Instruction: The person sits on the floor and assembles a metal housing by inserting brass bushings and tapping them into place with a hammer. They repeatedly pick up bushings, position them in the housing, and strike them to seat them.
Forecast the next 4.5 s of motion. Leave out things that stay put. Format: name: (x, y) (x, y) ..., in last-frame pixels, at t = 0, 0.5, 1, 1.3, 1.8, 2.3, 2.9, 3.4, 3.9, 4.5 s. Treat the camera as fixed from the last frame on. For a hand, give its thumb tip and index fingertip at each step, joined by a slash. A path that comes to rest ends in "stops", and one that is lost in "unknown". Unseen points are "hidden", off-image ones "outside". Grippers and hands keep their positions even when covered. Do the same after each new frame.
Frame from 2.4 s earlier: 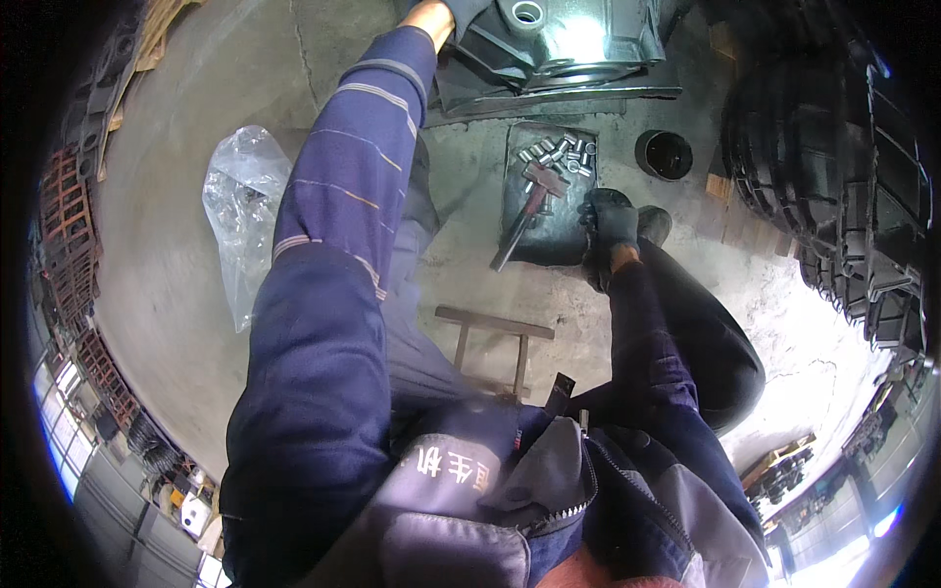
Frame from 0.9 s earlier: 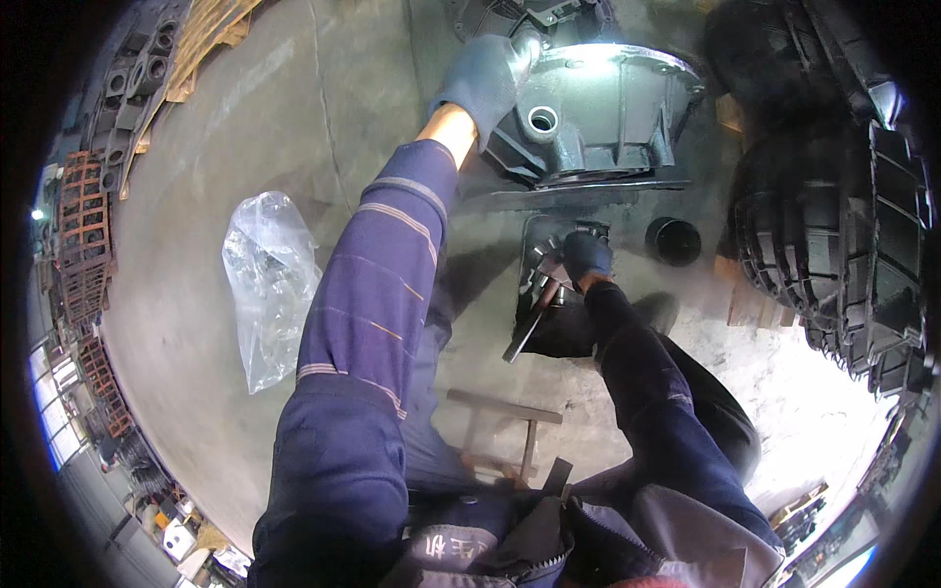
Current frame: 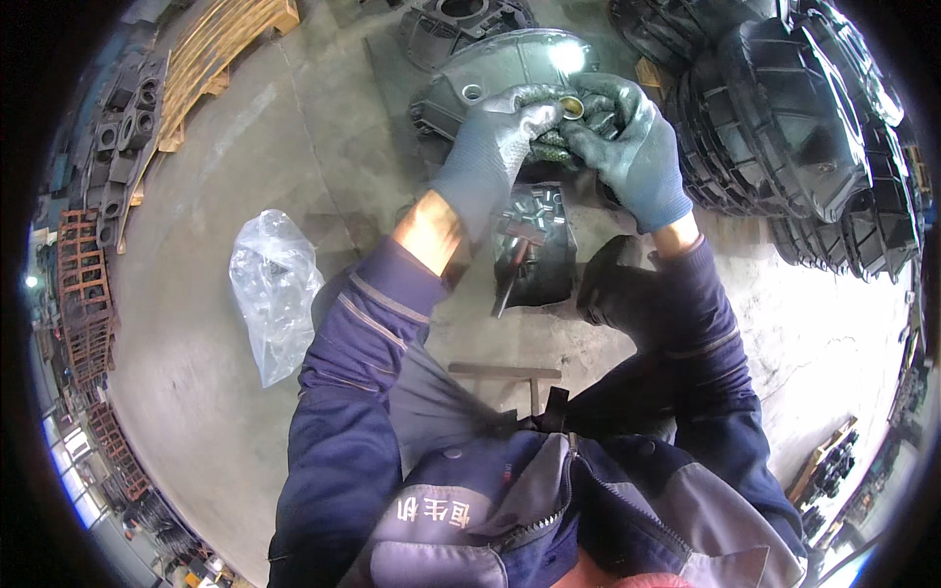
dark cast metal housing: (503, 81) (503, 81) (503, 81) (503, 81) (503, 81) (504, 106) (488, 130) (486, 133) (515, 101) (498, 96)
brass-lined bushing: (572, 107) (570, 110) (565, 119) (565, 116) (570, 129) (643, 180) (618, 191) (616, 194) (624, 149) (469, 82)
left hand: (558, 105)/(572, 101) (561, 113)/(561, 100) (562, 114)/(565, 104) (552, 115)/(556, 112) (569, 136)/(579, 130) (439, 40)/(411, 39) (420, 44)/(401, 45) (421, 48)/(411, 51) (432, 54)/(429, 57) (456, 48)/(457, 64)
right hand: (570, 128)/(583, 94) (567, 129)/(574, 97) (566, 138)/(572, 102) (577, 141)/(578, 105) (580, 149)/(585, 110) (638, 179)/(646, 175) (620, 194)/(620, 184) (621, 197)/(621, 190) (623, 155)/(626, 146) (479, 84)/(487, 70)

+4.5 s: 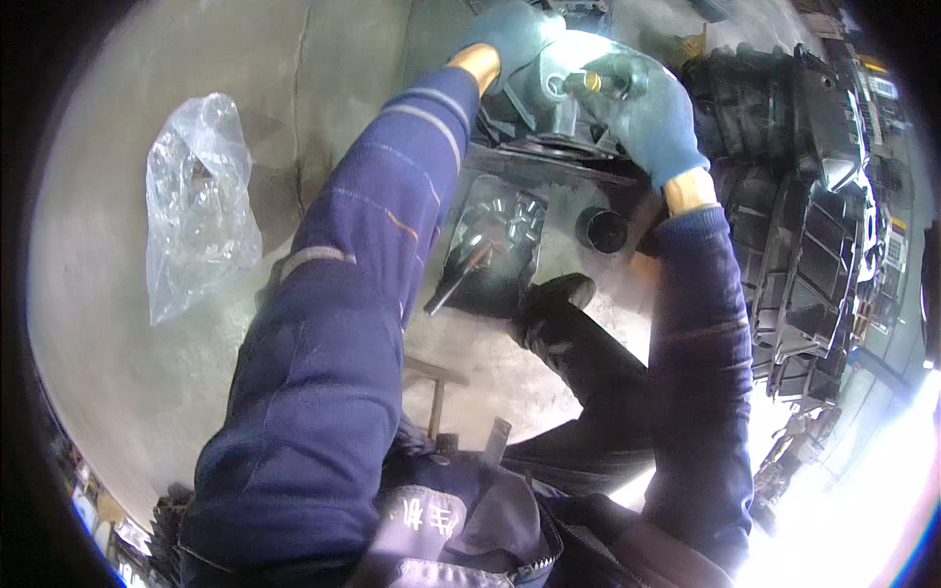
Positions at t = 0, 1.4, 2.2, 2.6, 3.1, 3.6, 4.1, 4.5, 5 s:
dark cast metal housing: (566, 96) (574, 104) (584, 99) (586, 98) (588, 96) (585, 96) (554, 133) (523, 139) (549, 137)
red-handled hammer: (468, 265) (468, 265) (465, 264) (505, 265) (754, 157) (729, 113) (534, 254) (474, 277) (481, 279)
brass-lined bushing: (585, 82) (566, 81) stops
right hand: (580, 85)/(591, 73) (567, 95)/(588, 73) (445, 278)/(453, 283) (487, 276)/(481, 286) (679, 218)/(674, 213) (670, 173)/(668, 176) (507, 292)/(502, 295) (473, 297)/(476, 299) (479, 258)/(488, 257)

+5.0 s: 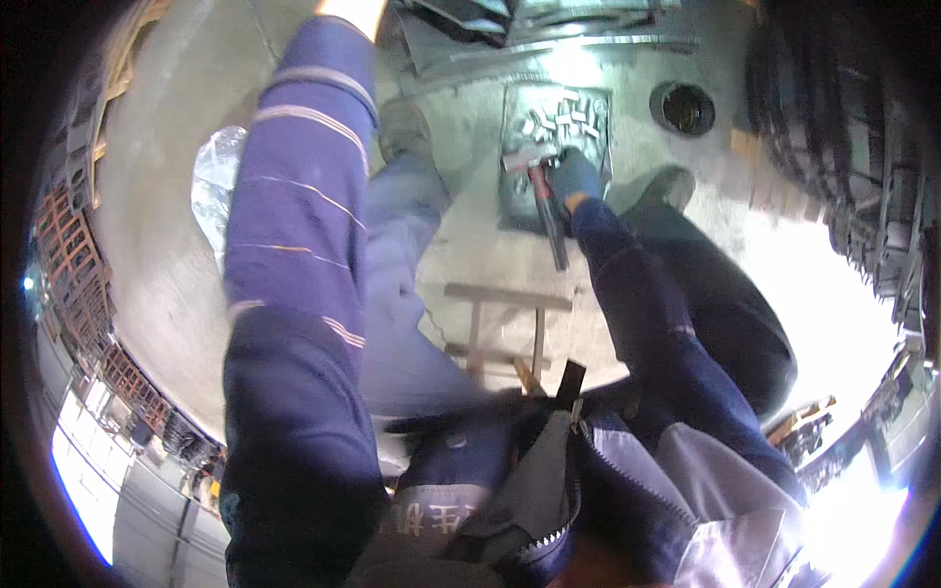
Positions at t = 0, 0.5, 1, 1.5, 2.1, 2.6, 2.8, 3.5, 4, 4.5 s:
dark cast metal housing: (544, 15) outside outside (557, 8) outside outside outside stops
red-handled hammer: (543, 197) (543, 197) (543, 197) (543, 197) (580, 169) outside hidden hidden hidden hidden
steel bushing driver: (554, 162) (598, 157) outside outside outside stops
right hand: (550, 168)/(562, 164) (598, 152)/(596, 150) outside (564, 106)/(583, 97) (568, 217)/(567, 202) (683, 31)/(711, 26) (795, 3)/outside unknown

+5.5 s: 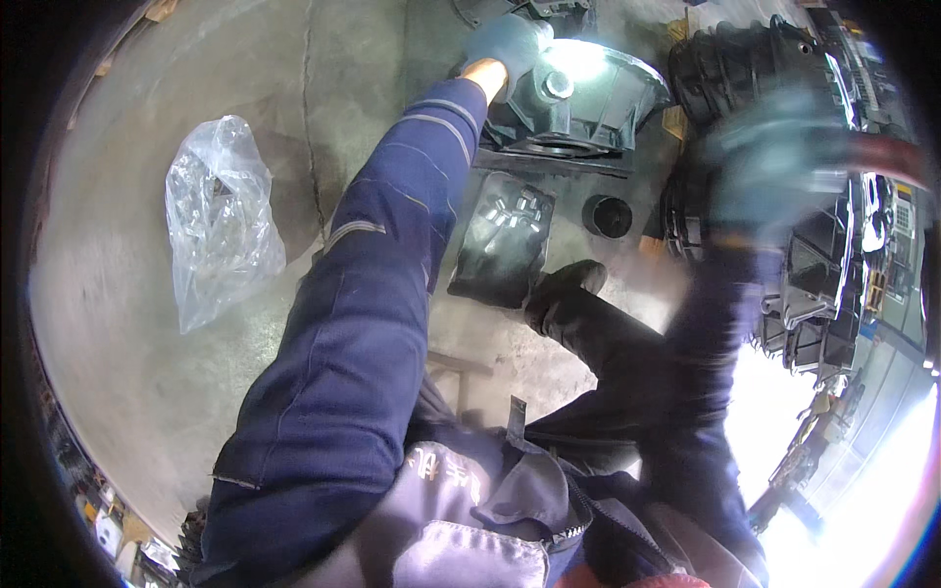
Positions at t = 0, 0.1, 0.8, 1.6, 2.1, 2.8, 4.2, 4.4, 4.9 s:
dark cast metal housing: (576, 96) (577, 103) (577, 102) (566, 104) (597, 130) (585, 113) (631, 113) (655, 104) (621, 113)
red-handled hammer: (879, 156) (597, 118) (726, 59) (644, 111) (529, 258) (506, 284) stops
steel bushing driver: (556, 84) (556, 84) (556, 84) (556, 84) (556, 84) (553, 93) (600, 152) (608, 123) (613, 141)
left hand: (546, 37)/(532, 39) (540, 35)/(529, 36) (540, 31)/(524, 41) (540, 34)/(525, 40) (528, 8)/(511, 21) (481, 46)/(477, 42) (513, 33)/(501, 37) (612, 30)/(568, 32) (521, 32)/(484, 41)
right hand: (717, 99)/(719, 82) (613, 164)/(627, 156) (708, 140)/(714, 138) (638, 148)/(640, 147) (511, 284)/(509, 292) (526, 98)/(545, 71) (589, 140)/(566, 128) (609, 140)/(573, 125) (612, 152)/(570, 132)

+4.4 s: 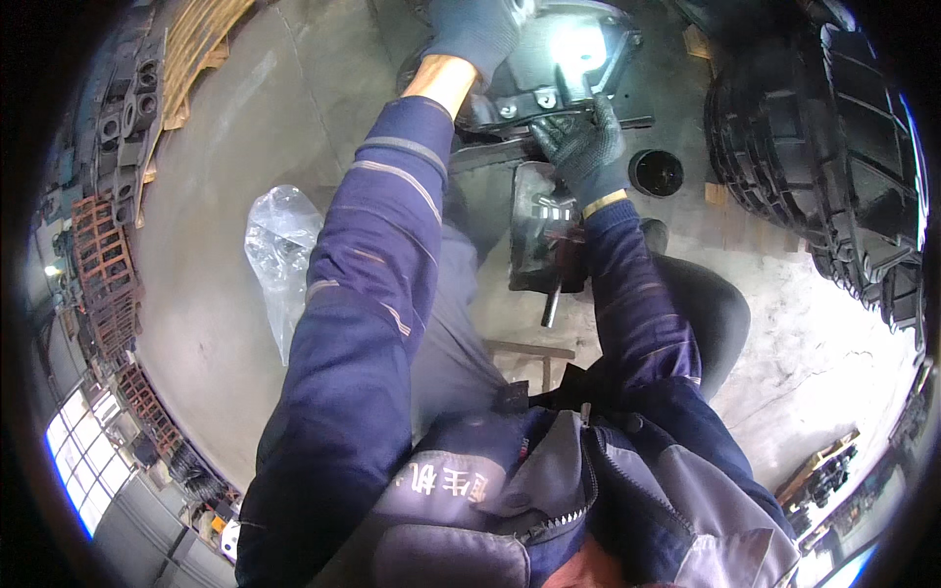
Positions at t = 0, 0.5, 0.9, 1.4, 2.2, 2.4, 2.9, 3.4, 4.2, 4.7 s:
dark cast metal housing: (541, 62) (537, 78) (517, 90) (499, 115) (528, 74) (528, 74) (498, 84) stops
brass-lined bushing: hidden hidden hidden hidden hidden hidden (608, 115) (626, 134) (630, 138) (630, 147)
steel bushing driver: (572, 85) (592, 99) hidden hidden hidden hidden hidden hidden hidden hidden
left hand: outside/(496, 7) (457, 30)/(439, 51) (443, 9)/(437, 29) outside/(426, 19) (449, 19)/(427, 50) (452, 17)/(431, 47) (524, 38)/(507, 33) (597, 127)/(619, 102) (600, 139)/(618, 120) (606, 140)/(619, 107)
right hand: (601, 96)/(564, 93) (613, 108)/(567, 100) (584, 125)/(560, 125) (580, 205)/(581, 199) (537, 204)/(539, 201) (538, 200)/(544, 194) (614, 124)/(624, 94) (631, 172)/(644, 121) (630, 160)/(638, 110) (633, 167)/(637, 125)

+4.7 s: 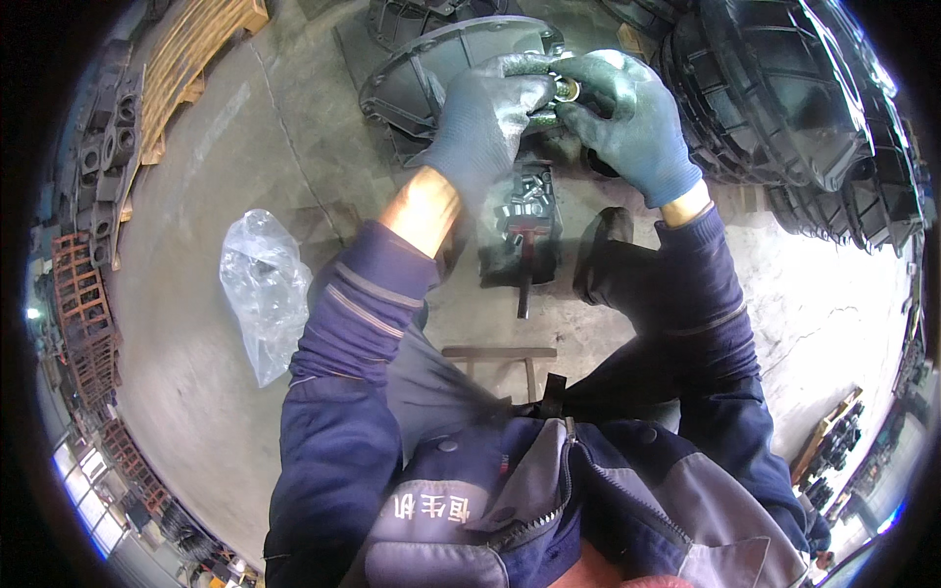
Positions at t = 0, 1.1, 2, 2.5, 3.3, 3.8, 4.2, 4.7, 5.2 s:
dark cast metal housing: (448, 71) (448, 71) (459, 104) (463, 91) (470, 69) stops
brass-lined bushing: (565, 90) (572, 92) (614, 162) (601, 164) (613, 88) (537, 52) stops
left hand: (543, 86)/(551, 63) (549, 91)/(554, 68) (474, 24)/(455, 39) unknown
right hand: (570, 104)/(566, 69) (579, 105)/(572, 70) (610, 161)/(615, 156) (596, 164)/(601, 158) (610, 92)/(614, 80) (544, 53)/(545, 36) (539, 48)/(543, 44) (535, 52)/(540, 45) (546, 60)/(551, 43)

